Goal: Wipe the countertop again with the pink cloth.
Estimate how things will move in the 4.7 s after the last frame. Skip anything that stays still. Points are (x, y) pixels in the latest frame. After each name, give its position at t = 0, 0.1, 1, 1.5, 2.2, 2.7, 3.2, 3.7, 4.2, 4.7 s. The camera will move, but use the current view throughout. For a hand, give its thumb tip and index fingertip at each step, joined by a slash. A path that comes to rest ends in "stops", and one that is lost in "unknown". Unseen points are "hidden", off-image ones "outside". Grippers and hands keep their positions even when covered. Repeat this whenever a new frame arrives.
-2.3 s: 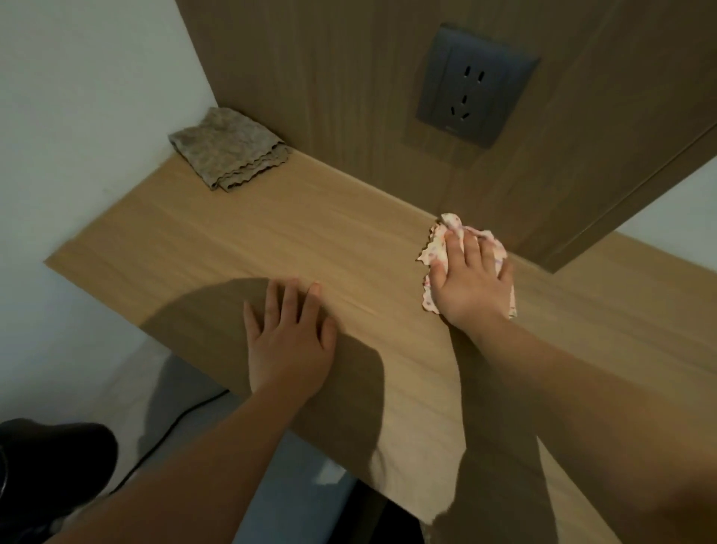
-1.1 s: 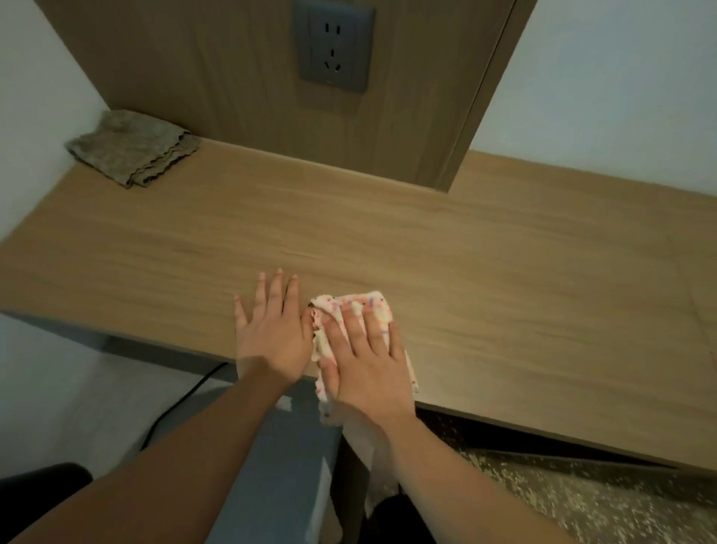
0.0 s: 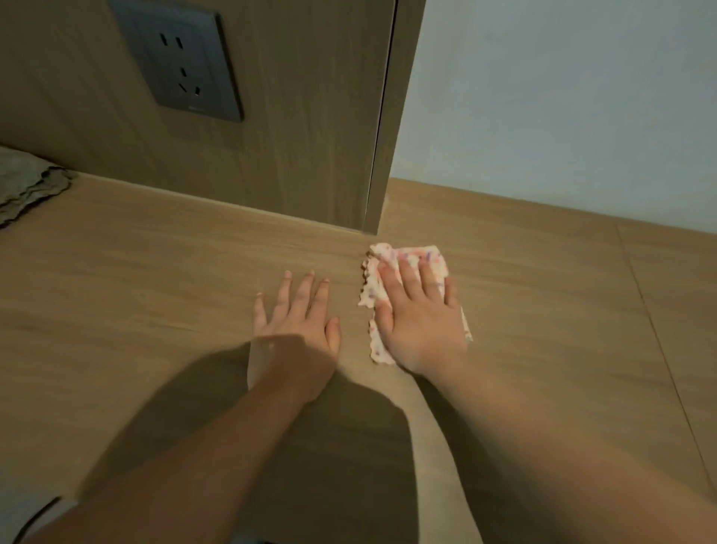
pink patterned cloth: (412, 301) (420, 253) (510, 228) (545, 300) (465, 500) outside (558, 491) (468, 479) outside (706, 455)
left hand: (332, 310)/(322, 270) (333, 311)/(323, 271) (335, 312)/(321, 278) (334, 310)/(322, 274) (399, 418)/(380, 361) (449, 470)/(408, 406) (452, 499)/(409, 414) (385, 415)/(369, 369) (568, 455)/(559, 394) (589, 370)/(560, 322)
right hand: (379, 290)/(384, 249) (389, 244)/(397, 213) (486, 215)/(506, 197) (518, 280)/(537, 255) (419, 504)/(417, 431) outside/(502, 482) (519, 493)/(501, 419) (437, 502)/(417, 438) (712, 522)/(697, 444) (666, 445)/(650, 394)

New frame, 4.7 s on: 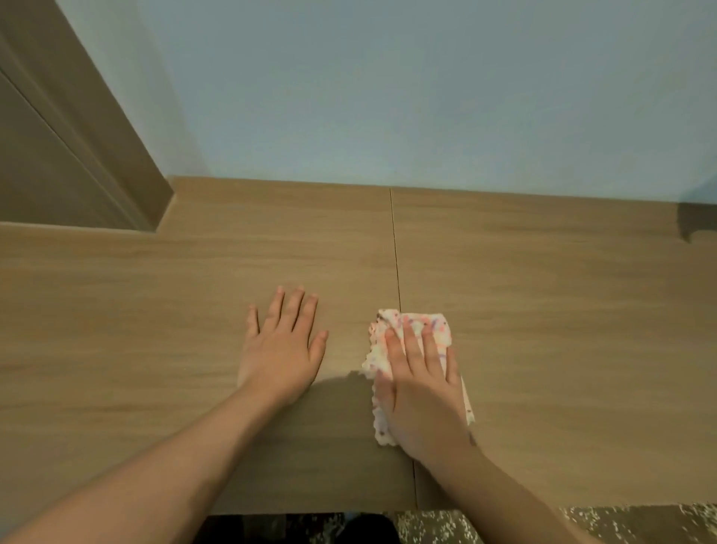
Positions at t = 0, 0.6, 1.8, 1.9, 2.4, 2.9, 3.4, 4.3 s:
pink patterned cloth: (417, 375) (400, 321) (467, 326) (455, 333) (447, 437) (505, 446) (512, 458) (525, 371)
left hand: (323, 322)/(313, 285) (323, 328)/(309, 299) (325, 328)/(312, 290) (325, 327)/(311, 289) (343, 397)/(324, 345) (350, 411)/(335, 351) (414, 400)/(409, 353) (442, 339)/(423, 306)
right hand: (380, 372)/(390, 333) (367, 322)/(373, 290) (431, 323)/(430, 291) (419, 328)/(425, 296) (400, 439)/(413, 377) (465, 432)/(476, 377) (476, 443)/(488, 386) (490, 365)/(490, 320)

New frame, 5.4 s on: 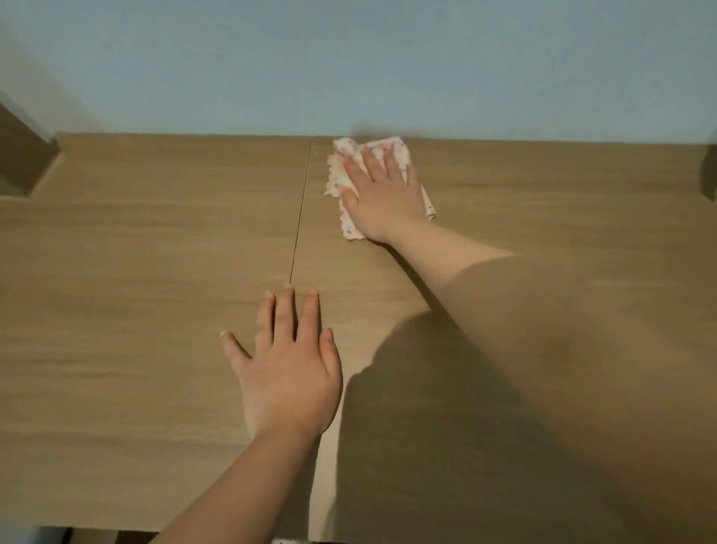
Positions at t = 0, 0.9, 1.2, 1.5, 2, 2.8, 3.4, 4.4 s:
pink patterned cloth: (378, 187) (464, 302) (470, 364) (571, 432) (623, 529) (593, 485) outside (667, 261)
left hand: (322, 328)/(309, 283) (318, 327)/(308, 284) (321, 323)/(309, 283) (338, 350)/(319, 301) (388, 446)/(350, 379) (498, 403)/(465, 335) (514, 353)/(480, 303) (511, 316)/(486, 269)
right hand: (348, 182)/(350, 150) (422, 296)/(419, 243) (423, 352)/(438, 290) (520, 411)/(530, 347) (571, 507)/(571, 420) (532, 483)/(529, 425) (675, 373)/outside (636, 242)/(636, 209)

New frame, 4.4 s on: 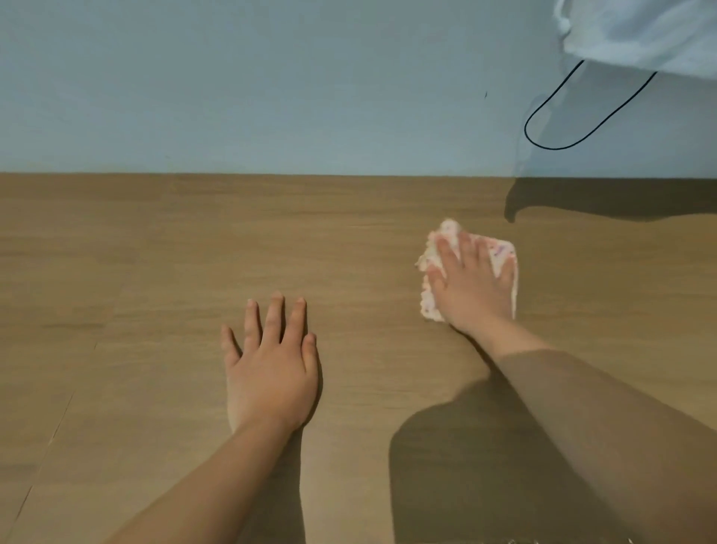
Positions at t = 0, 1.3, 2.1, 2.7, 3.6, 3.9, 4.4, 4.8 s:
pink patterned cloth: (468, 275) (318, 218) (543, 341) (526, 502) (619, 458) (541, 462) (656, 417) (583, 435)
left hand: (303, 326)/(294, 285) (305, 335)/(295, 307) (307, 338)/(305, 305) (370, 421)/(339, 362) (374, 428)/(373, 373) (374, 427)/(374, 376) (441, 385)/(424, 339) (447, 381)/(420, 337)
right hand: (438, 259)/(446, 231) (288, 216)/(281, 194) (504, 318)/(517, 284) (475, 470)/(479, 405) (571, 423)/(597, 379) (496, 445)/(493, 387) (610, 397)/(604, 347) (540, 433)/(506, 382)

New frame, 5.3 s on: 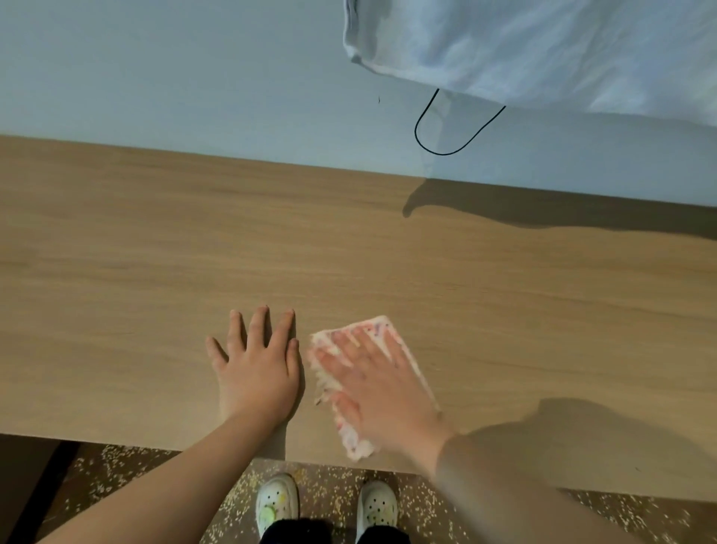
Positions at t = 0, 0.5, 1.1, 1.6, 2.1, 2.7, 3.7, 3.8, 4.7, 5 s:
pink patterned cloth: (371, 384) (385, 335) (417, 302) (415, 294) (416, 218) (452, 208) (353, 302) (405, 301) (421, 445) (571, 440)
left hand: (292, 336)/(288, 309) (293, 339)/(288, 318) (296, 339)/(288, 310) (299, 340)/(288, 313) (298, 341)/(286, 317) (297, 345)/(285, 319) (298, 341)/(287, 314) (297, 340)/(287, 310) (376, 385)/(358, 330) (399, 398)/(381, 343)
right hand: (330, 384)/(319, 337) (350, 335)/(339, 295) (387, 285)/(394, 256) (382, 286)/(391, 253) (388, 209)/(402, 190) (432, 192)/(452, 184) (316, 302)/(313, 266) (372, 294)/(370, 262) (375, 427)/(378, 392) (540, 407)/(565, 371)

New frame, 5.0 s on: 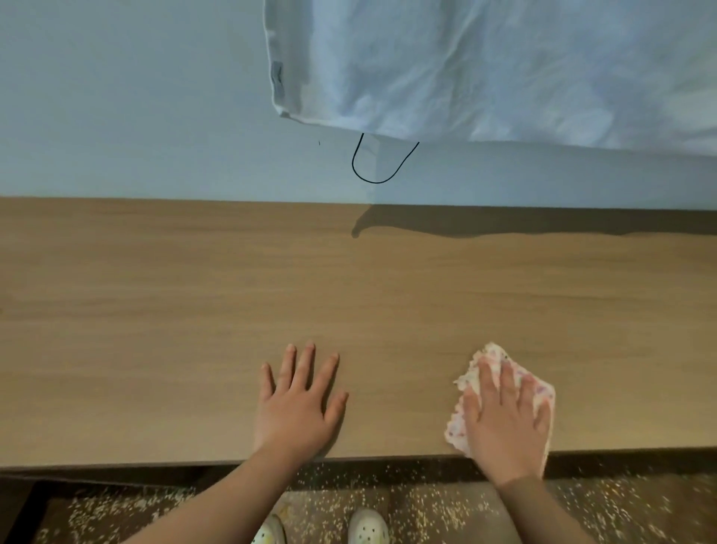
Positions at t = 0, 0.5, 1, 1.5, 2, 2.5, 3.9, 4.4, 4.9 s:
pink patterned cloth: (502, 408) (511, 400) (479, 390) (426, 385) (417, 320) (451, 275) (387, 280) (438, 346) (467, 397)
left hand: (348, 387)/(333, 343) (352, 392)/(331, 346) (350, 386)/(325, 372) (373, 303)/(367, 275) (374, 296)/(363, 269) (375, 298)/(365, 270) (369, 293)/(360, 276) (366, 295)/(359, 273) (364, 311)/(354, 295)
right hand: (474, 383)/(492, 351) (479, 379)/(486, 347) (442, 374)/(449, 338) (390, 373)/(391, 337) (384, 316)/(375, 284) (425, 270)/(420, 246) (364, 274)/(358, 247) (408, 347)/(404, 317) (434, 392)/(430, 350)

